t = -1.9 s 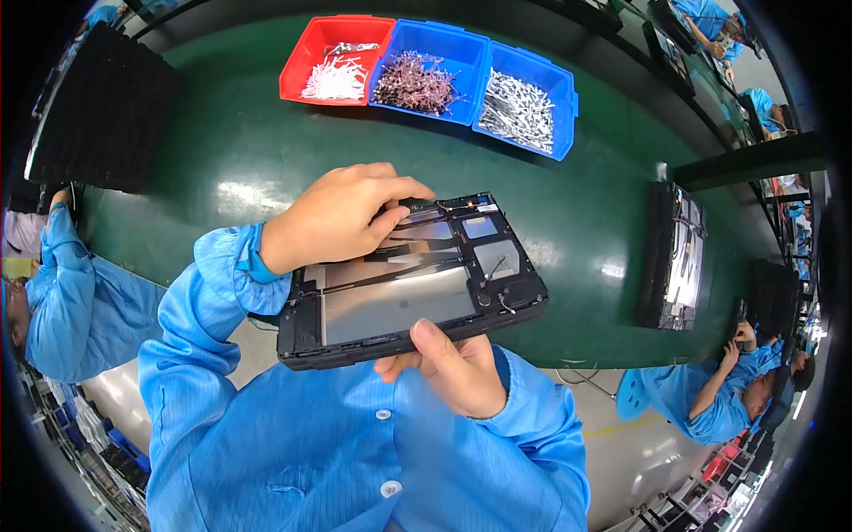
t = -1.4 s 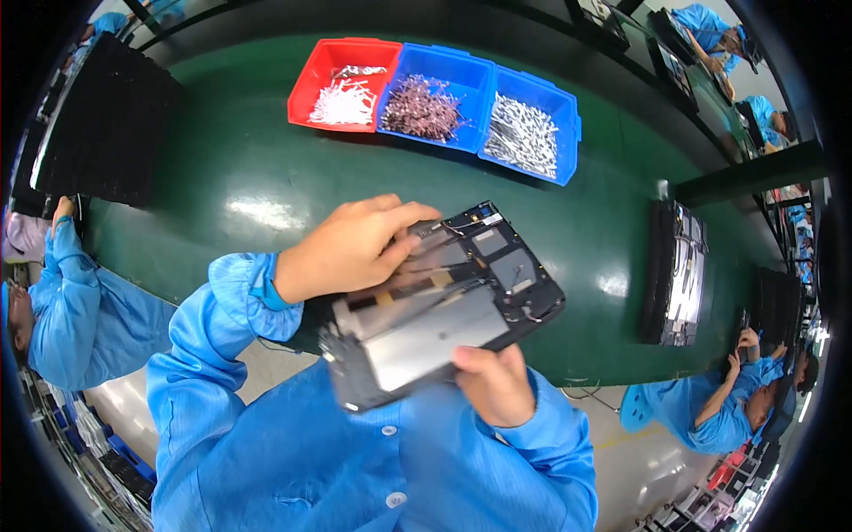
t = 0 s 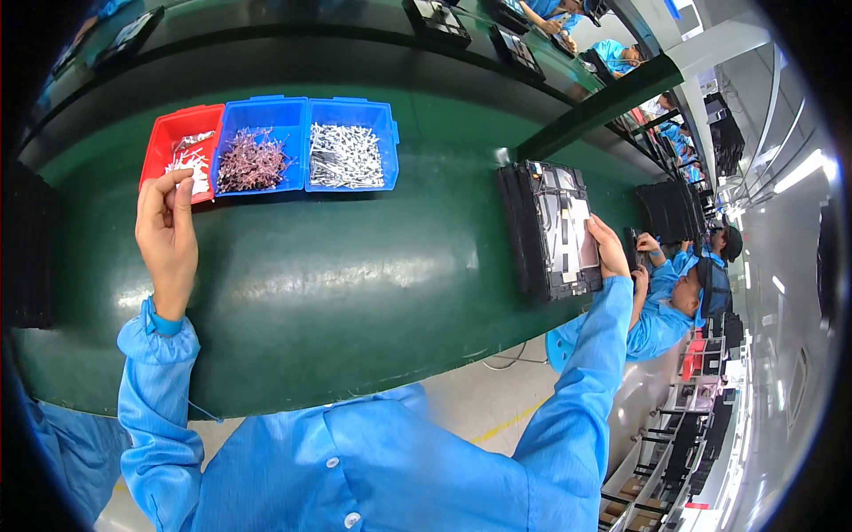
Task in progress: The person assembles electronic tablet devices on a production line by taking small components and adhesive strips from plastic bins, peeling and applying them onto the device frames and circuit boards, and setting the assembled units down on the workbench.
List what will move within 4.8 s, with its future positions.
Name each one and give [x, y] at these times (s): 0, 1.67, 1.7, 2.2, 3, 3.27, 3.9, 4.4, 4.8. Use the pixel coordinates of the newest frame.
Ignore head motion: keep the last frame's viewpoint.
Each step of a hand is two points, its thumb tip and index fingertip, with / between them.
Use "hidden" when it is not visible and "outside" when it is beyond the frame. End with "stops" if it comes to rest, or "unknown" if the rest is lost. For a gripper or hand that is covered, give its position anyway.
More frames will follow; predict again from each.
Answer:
black tablet frame assembly: [559, 229] [556, 217] [556, 216] [544, 210] [548, 216] stops
thin adhesive strip: hidden [266, 266] [265, 266] [293, 254] [287, 273] stops
left hand: [188, 182]/[190, 175] [253, 251]/[255, 248] [253, 250]/[255, 248] [277, 251]/[284, 246] [278, 273]/[281, 268] [284, 280]/[285, 270] [284, 282]/[292, 269] [287, 279]/[289, 268] [286, 282]/[287, 276]
right hand: [589, 219]/[581, 211] [542, 246]/[584, 207] [542, 246]/[583, 208] [511, 230]/[544, 189] [297, 284]/[296, 265] [294, 286]/[301, 272] [295, 287]/[303, 275] [302, 280]/[308, 270] [302, 281]/[306, 275]

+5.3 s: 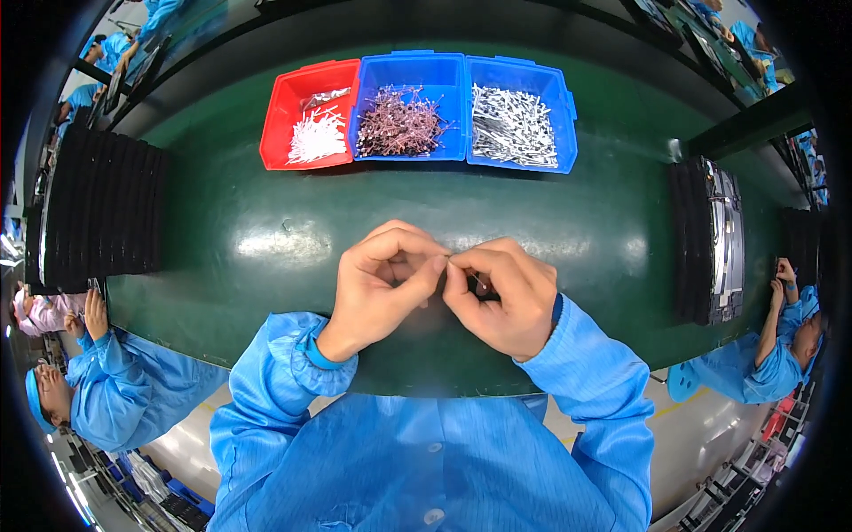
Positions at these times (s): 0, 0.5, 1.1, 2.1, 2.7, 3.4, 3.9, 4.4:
thin adhesive strip: [449, 258] [450, 264] [450, 254] [452, 224] [450, 224] [447, 224] [456, 223] [454, 222]
left hand: [439, 264]/[440, 257] [436, 267]/[447, 253] [420, 249]/[426, 242] [429, 217]/[427, 214] [428, 218]/[426, 214] [424, 216]/[422, 213] [432, 216]/[429, 213] [432, 216]/[429, 212]
right hand: [452, 269]/[461, 265] [452, 273]/[461, 267] [469, 266]/[474, 264] [600, 119]/[603, 120] [596, 113]/[601, 116] [525, 116]/[526, 97] [491, 144]/[507, 89] [491, 139]/[506, 101]

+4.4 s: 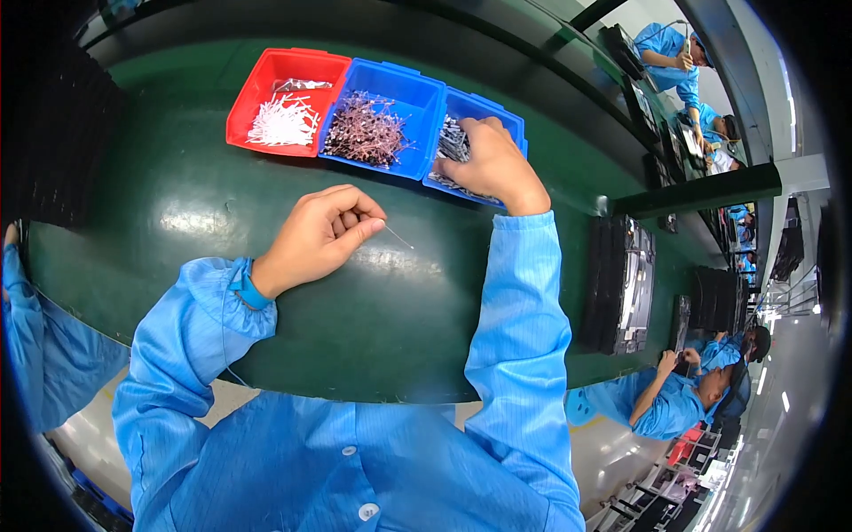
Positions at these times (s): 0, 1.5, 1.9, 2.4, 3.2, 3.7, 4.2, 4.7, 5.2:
right hand: [442, 165]/[465, 135] [469, 171]/[460, 139] [455, 173]/[455, 133] [491, 153]/[483, 127] [476, 186]/[474, 130] [470, 180]/[468, 129] [468, 172]/[468, 137] [467, 174]/[465, 123] [472, 170]/[461, 113]

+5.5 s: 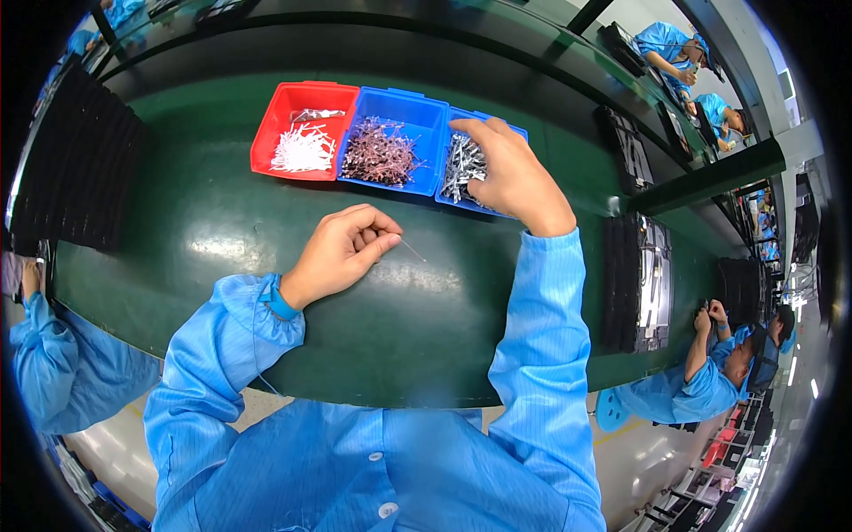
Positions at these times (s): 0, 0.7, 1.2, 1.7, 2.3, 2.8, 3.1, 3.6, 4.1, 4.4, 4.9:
black tablet frame assembly: [626, 149] [626, 149] [626, 149] [626, 149] [597, 137] [595, 124] [588, 137] [548, 276] [505, 354] [499, 348] [439, 327]
thin adhesive strip: [411, 249] [411, 249] [410, 250] [411, 251] [410, 252] [416, 250] [415, 248] [411, 260] [474, 375] [479, 382] [423, 361]
left hand: [394, 241]/[392, 235] [394, 241]/[392, 236] [394, 241]/[392, 236] [395, 241]/[393, 236] [392, 241]/[391, 237] [397, 241]/[396, 237] [395, 238]/[392, 235] [400, 259]/[400, 255] [463, 374]/[469, 367] [467, 378]/[471, 370] [409, 358]/[409, 350]
right hand: [478, 178]/[460, 126] [465, 183]/[454, 126] [474, 170]/[459, 129] [499, 162]/[470, 127] [600, 170]/[601, 170] [605, 151]/[601, 158] [592, 169]/[584, 169] [535, 372]/[529, 363] [516, 474]/[510, 447] [538, 361]/[554, 341] [478, 344]/[498, 318]

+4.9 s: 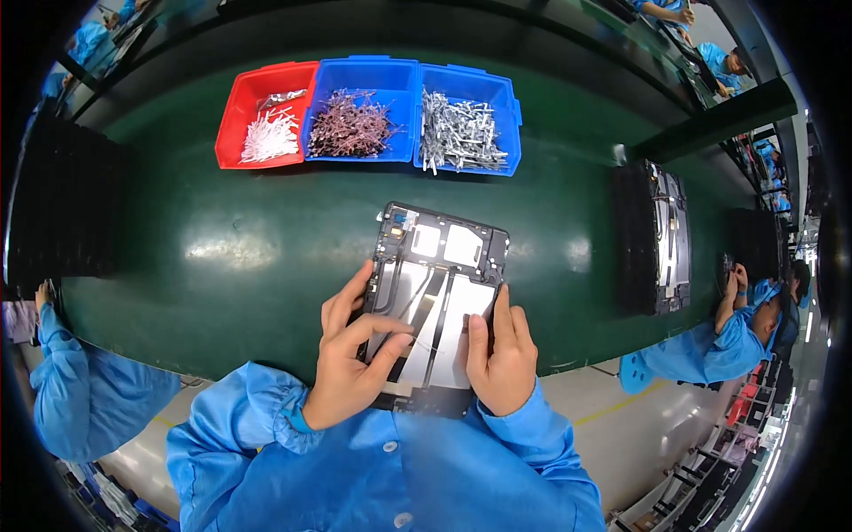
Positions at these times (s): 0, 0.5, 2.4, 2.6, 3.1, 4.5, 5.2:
black tablet frame assembly: [433, 306] [407, 307] stops
thin adhesive strip: [422, 343] [384, 337] [347, 265] [347, 265] [346, 266] [349, 266] hidden
left hand: [407, 341]/[405, 332] [374, 332]/[372, 321] [337, 265]/[332, 266] [337, 265]/[332, 266] [337, 268]/[331, 266] [334, 267]/[329, 265] [352, 265]/[341, 258]
right hand: [481, 318]/[501, 287] [467, 306]/[480, 277] [372, 272]/[369, 267] [371, 272]/[368, 269] [366, 276]/[366, 269] [370, 276]/[375, 271] [432, 167]/[438, 161]

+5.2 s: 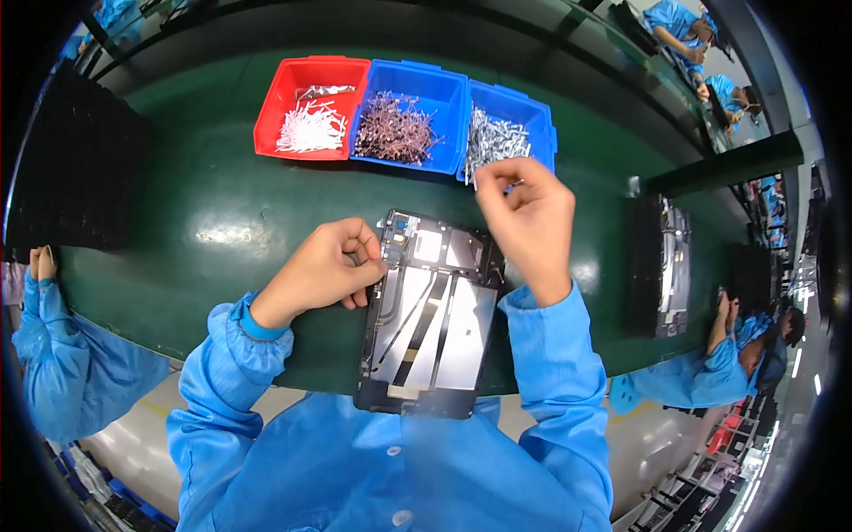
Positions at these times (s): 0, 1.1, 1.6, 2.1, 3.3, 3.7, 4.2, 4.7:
black tablet frame assembly: [430, 313] [430, 313] [430, 313] [430, 313] [427, 323] [339, 222] [373, 224] [370, 222]
small silver strip: [474, 181] [422, 256] [408, 251] [396, 261] [475, 310] [553, 304] [433, 353] [425, 351]
left hand: [386, 267]/[374, 259] [407, 269]/[405, 260] [404, 264]/[400, 265] [390, 246]/[389, 255] [422, 322]/[426, 309] [362, 307]/[350, 285] [371, 290]/[357, 234] [370, 291]/[357, 234]
right hand: [478, 182]/[484, 177] [437, 243]/[436, 242] [415, 247]/[417, 243] [413, 266]/[416, 260] [479, 313]/[482, 309] [557, 311]/[563, 303] [448, 349]/[452, 346] [438, 351]/[441, 348]

